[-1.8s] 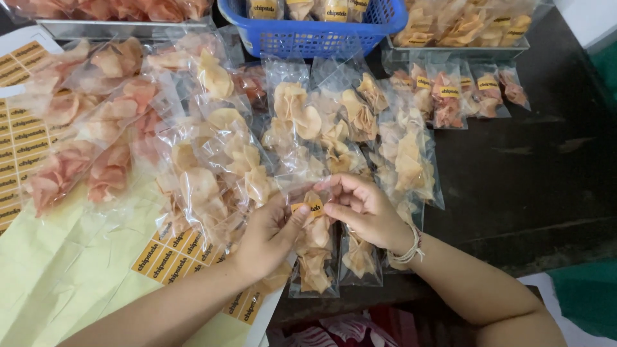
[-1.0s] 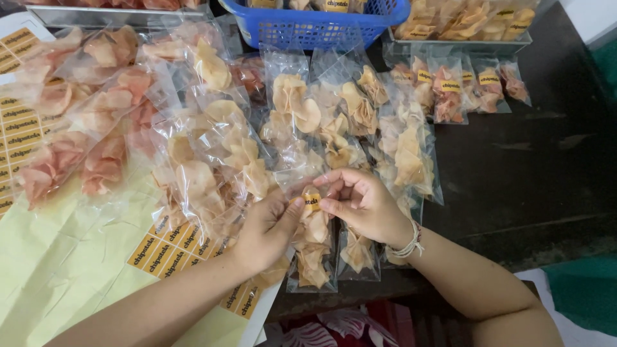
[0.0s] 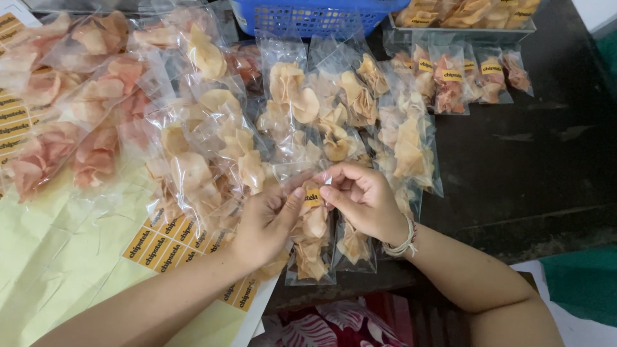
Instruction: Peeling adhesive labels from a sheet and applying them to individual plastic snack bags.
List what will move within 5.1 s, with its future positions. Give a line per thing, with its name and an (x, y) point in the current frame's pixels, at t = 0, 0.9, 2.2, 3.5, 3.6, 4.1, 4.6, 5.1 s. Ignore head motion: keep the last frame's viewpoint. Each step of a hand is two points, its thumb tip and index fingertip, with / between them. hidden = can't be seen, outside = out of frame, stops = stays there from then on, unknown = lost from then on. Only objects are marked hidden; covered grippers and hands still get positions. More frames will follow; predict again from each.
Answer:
clear bag of pale chips with yellow label: (311, 207) (327, 89) outside outside outside outside hidden hidden
left hand: (298, 192)/(312, 181) (293, 219)/(290, 166) (294, 195)/(297, 166) (293, 195)/(296, 163) (293, 197)/(295, 166) (293, 200)/(294, 171) (294, 200)/(295, 169) (299, 228)/(304, 209)
right hand: (321, 190)/(318, 179) (343, 76)/(348, 52) outside outside outside outside outside (328, 111)/(325, 99)

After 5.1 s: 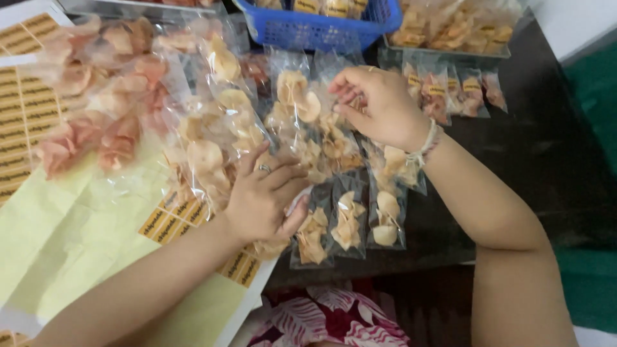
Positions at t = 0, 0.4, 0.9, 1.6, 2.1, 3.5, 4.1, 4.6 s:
left hand: (307, 198)/(311, 185) (329, 253)/(310, 234) (220, 312)/(204, 309) (234, 314)/(220, 277) (237, 308)/(224, 270) (234, 297)/(224, 278) (234, 297)/(224, 277) (235, 299)/(219, 277)
right hand: (334, 105)/(332, 95) (356, 181)/(353, 162) (289, 235)/(280, 219) (242, 299)/(231, 275) (236, 300)/(230, 275) (227, 295)/(230, 289) (224, 289)/(227, 289) (226, 281)/(231, 286)

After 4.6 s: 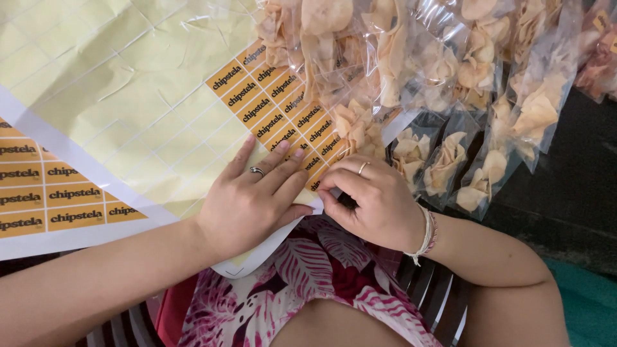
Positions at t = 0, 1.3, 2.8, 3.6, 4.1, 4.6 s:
yellow chipstela sticker: (319, 183) (337, 169) (317, 178) (329, 179) (342, 176) (416, 157)
left hand: (316, 206)/(302, 174) (317, 210)/(303, 175) (317, 196)/(315, 187) (317, 192)/(321, 185) (331, 192)/(331, 188) (383, 207)/(383, 173)
right hand: (321, 184)/(326, 192) (344, 169)/(345, 170) (326, 201)/(333, 192) (355, 188)/(360, 151) (366, 180)/(373, 179) (432, 161)/(426, 160)

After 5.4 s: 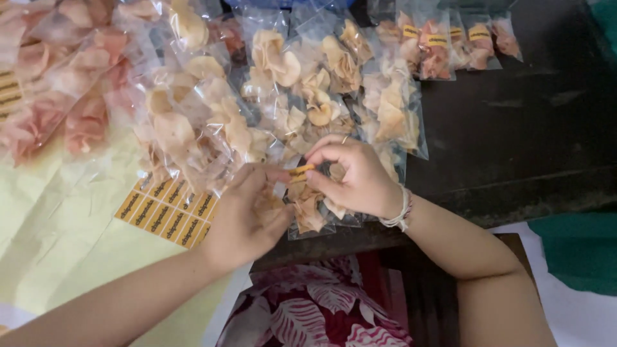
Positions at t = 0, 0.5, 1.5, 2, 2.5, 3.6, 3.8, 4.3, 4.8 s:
yellow chipstela sticker: (302, 172) (319, 142) (345, 90) (362, 80) (354, 87) (359, 81) (368, 75) (369, 74) (363, 78)
clear bag of pale round chips: (269, 54) (269, 54) (269, 54) (269, 54) (269, 54) (264, 53) (250, 32) (280, 85) (309, 142)
clear bag of small yellowish chips: (319, 98) (319, 98) (320, 97) (330, 107) (329, 126) (329, 125) (329, 125) (329, 125) hidden
left hand: (287, 207)/(290, 180) (278, 184)/(275, 159) (301, 163)/(306, 131) (284, 159)/(282, 129) (281, 141)/(279, 107) (262, 62)/(252, 50) (245, 26)/(233, 19) (283, 86)/(261, 91) (308, 133)/(298, 144)
right hand: (305, 174)/(309, 170) (330, 144)/(333, 139) (345, 114)/(356, 88) (359, 118)/(374, 77) (361, 136)/(365, 82) (349, 125)/(366, 82) (352, 121)/(375, 76) (351, 121)/(373, 76) (323, 125)/(362, 84)

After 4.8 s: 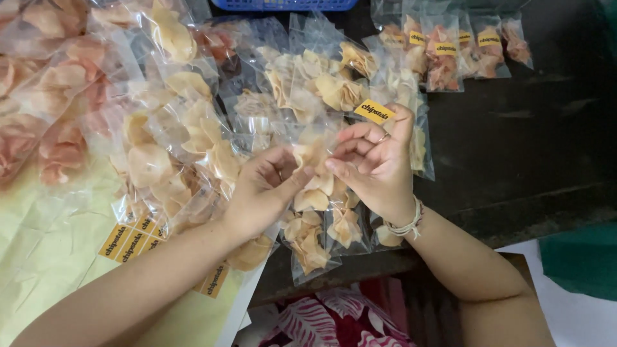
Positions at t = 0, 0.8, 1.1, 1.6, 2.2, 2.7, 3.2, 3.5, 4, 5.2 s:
yellow chipstela sticker: (375, 112) (324, 166) (314, 171) stops
left hand: (312, 169)/(301, 180) (310, 177)/(309, 140) (311, 183)/(309, 143) (309, 185)/(307, 142) (303, 176)/(306, 145) (303, 177)/(308, 148) (299, 172)/(308, 148) (299, 174)/(306, 147) (298, 173)/(308, 147) (305, 179)/(310, 153)
right hand: (329, 162)/(374, 118) (330, 165)/(328, 161) (321, 171)/(322, 166) (320, 170)/(323, 168) (317, 171)/(322, 168) (314, 171)/(321, 171) (314, 171)/(324, 171) (314, 170)/(324, 170) (313, 172)/(324, 171) (312, 177)/(324, 172)

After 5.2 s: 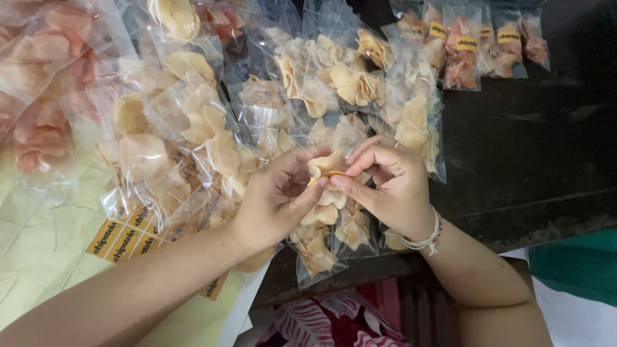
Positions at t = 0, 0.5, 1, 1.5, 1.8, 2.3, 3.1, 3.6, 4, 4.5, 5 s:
left hand: (326, 184)/(332, 155) (323, 182)/(332, 152) (320, 175)/(330, 161) (332, 191)/(328, 151) (334, 187)/(327, 154) (328, 187)/(324, 158) (332, 191)/(315, 176) (325, 188)/(314, 178) (327, 188)/(321, 169) (327, 180)/(325, 168) (324, 178)/(324, 164)
right hand: (332, 182)/(345, 177) (340, 172)/(358, 161) (343, 170)/(361, 152) (335, 182)/(350, 132) (336, 183)/(349, 131) (341, 183)/(351, 130) (335, 189)/(348, 131) (336, 184)/(348, 129) (336, 185)/(346, 130) (344, 176)/(353, 131) (349, 178)/(353, 128)

